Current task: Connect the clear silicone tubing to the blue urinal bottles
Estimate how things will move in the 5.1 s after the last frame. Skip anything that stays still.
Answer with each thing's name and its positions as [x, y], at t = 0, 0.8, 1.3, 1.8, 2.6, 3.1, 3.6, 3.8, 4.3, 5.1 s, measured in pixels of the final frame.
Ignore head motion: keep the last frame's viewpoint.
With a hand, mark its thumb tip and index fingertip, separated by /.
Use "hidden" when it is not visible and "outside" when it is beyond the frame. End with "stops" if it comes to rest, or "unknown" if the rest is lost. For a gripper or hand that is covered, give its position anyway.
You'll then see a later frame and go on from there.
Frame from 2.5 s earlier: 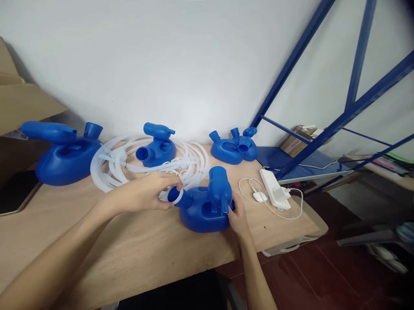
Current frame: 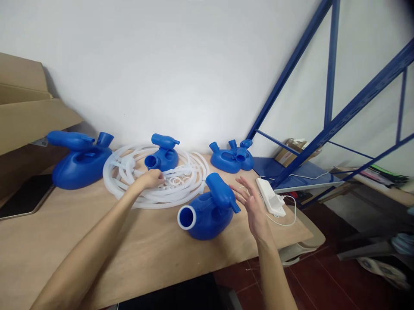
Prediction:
blue urinal bottle with funnel top: [211, 214] [207, 214] [216, 229] [218, 233] [220, 228] [217, 218] [209, 214] [209, 213] [216, 209] [226, 211]
large white ring: [187, 217] [190, 238] [229, 275] [237, 287] [217, 269] [185, 208] [179, 203] [180, 204] [189, 198] [194, 198]
small white ring: hidden [199, 181] [209, 203] [211, 202] [214, 190] [216, 182] [211, 180] [212, 179] [227, 177] [239, 179]
left hand: [168, 182]/[162, 182] [199, 186]/[201, 174] [201, 210]/[213, 206] [203, 209]/[214, 206] [211, 210]/[210, 204] [192, 215]/[202, 203] [164, 184]/[151, 187] [166, 186]/[156, 187] [163, 179]/[156, 180] [200, 193]/[212, 198]
right hand: [241, 196]/[238, 178] [223, 197]/[219, 184] [237, 197]/[219, 184] [239, 205]/[227, 190] [232, 201]/[236, 192] [226, 198]/[234, 189] [213, 201]/[231, 186] [214, 201]/[230, 187] [226, 199]/[244, 194] [237, 201]/[253, 198]

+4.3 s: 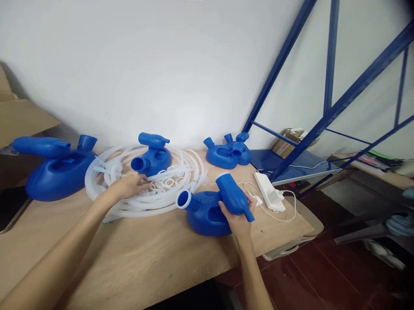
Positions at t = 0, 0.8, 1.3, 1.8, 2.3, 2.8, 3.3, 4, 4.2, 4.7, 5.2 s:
blue urinal bottle with funnel top: [211, 211] [222, 213] [221, 214] [223, 215] stops
large white ring: [184, 200] [192, 199] [192, 203] [194, 199] stops
small white ring: [222, 176] [235, 177] [234, 178] [237, 178] [238, 179] [236, 179] [236, 179] [236, 178] stops
clear silicone tube with cap: hidden hidden hidden [172, 196] [172, 196] [174, 191] [175, 187] [176, 184] [177, 183] [178, 183] [163, 194]
left hand: [153, 182]/[147, 182] [193, 195]/[206, 199] [194, 189]/[195, 207] unknown
right hand: [221, 200]/[241, 194] [233, 201]/[251, 196] [235, 201]/[251, 195] [237, 202]/[254, 195] [238, 204]/[255, 196] [237, 203]/[253, 195] [237, 203]/[255, 193] [237, 202]/[256, 193] [238, 203]/[255, 192] [237, 203]/[254, 192] [237, 199]/[251, 189]

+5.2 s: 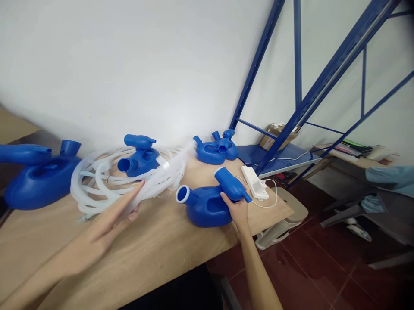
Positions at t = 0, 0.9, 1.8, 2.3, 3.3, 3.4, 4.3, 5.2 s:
blue urinal bottle with funnel top: [211, 205] [208, 206] [208, 210] [209, 210] [211, 212] [211, 211] [207, 214] [206, 213]
small white ring: [219, 171] [211, 172] stops
clear silicone tube with cap: [148, 189] [108, 218] [133, 191] [130, 203] [130, 210] [130, 215] [130, 218] [130, 219]
left hand: [133, 210]/[141, 182] [166, 209]/[177, 190] [178, 225]/[192, 212] [180, 222]/[182, 202] [190, 228]/[184, 205] [192, 220]/[181, 204] [180, 204]/[170, 201] [188, 205]/[188, 206]
right hand: [221, 191]/[235, 180] [217, 192]/[226, 180] [215, 195]/[226, 182] [215, 195]/[231, 183] [217, 194]/[225, 181] stops

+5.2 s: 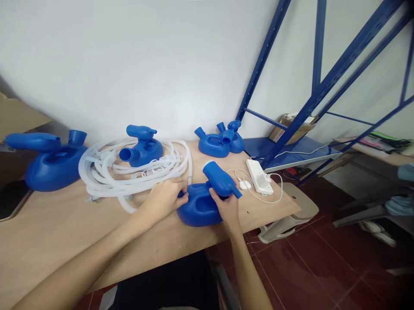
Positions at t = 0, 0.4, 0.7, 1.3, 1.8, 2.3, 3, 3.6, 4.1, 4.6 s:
blue urinal bottle with funnel top: [202, 203] [202, 203] [202, 203] [201, 204] [202, 204] [211, 200] [209, 194] [208, 197] [190, 190] [190, 190]
small white ring: [208, 164] [208, 164] [207, 164] [207, 164] [208, 164] [212, 164] [215, 159] [220, 163] [200, 164] [200, 164]
clear silicone tube with cap: [125, 204] [126, 204] [128, 203] [125, 203] [142, 208] [101, 206] [92, 218] [95, 224] [89, 223] [73, 224]
left hand: [185, 195]/[184, 196] [189, 189]/[184, 196] [185, 191]/[184, 195] [185, 193]/[184, 198] [144, 208]/[155, 195] [89, 200]/[95, 198] [99, 215]/[104, 208] [101, 216]/[103, 207] [105, 208]/[93, 216] [91, 211]/[83, 213]
right hand: [211, 187]/[226, 174] [211, 187]/[226, 174] [211, 187]/[226, 174] [210, 187]/[225, 174] [211, 188]/[226, 176] [216, 186]/[226, 177] [214, 186]/[224, 176] [216, 191]/[229, 175] [135, 197]/[130, 175] [103, 203]/[78, 193]

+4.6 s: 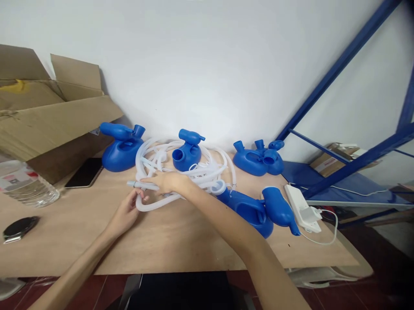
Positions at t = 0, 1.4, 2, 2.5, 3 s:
clear silicone tube with cap: [142, 208] [162, 191] [148, 214] [136, 254] [145, 262]
left hand: [150, 199]/[142, 199] [159, 177]/[153, 169] [145, 204]/[138, 175] [123, 249]/[123, 240] [131, 201]/[132, 207]

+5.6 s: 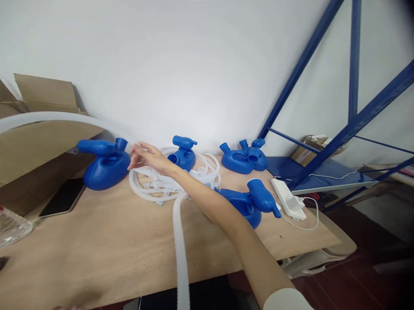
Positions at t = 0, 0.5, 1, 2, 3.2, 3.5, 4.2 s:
clear silicone tube with cap: [180, 241] [123, 150] [251, 231] [171, 206] [218, 204] [217, 210] [218, 204]
right hand: [135, 145]/[124, 150] [188, 148]/[186, 146] [293, 232]/[306, 251] [292, 213]/[289, 212] [276, 186]/[279, 201] [274, 181]/[264, 189] [261, 181]/[252, 177]

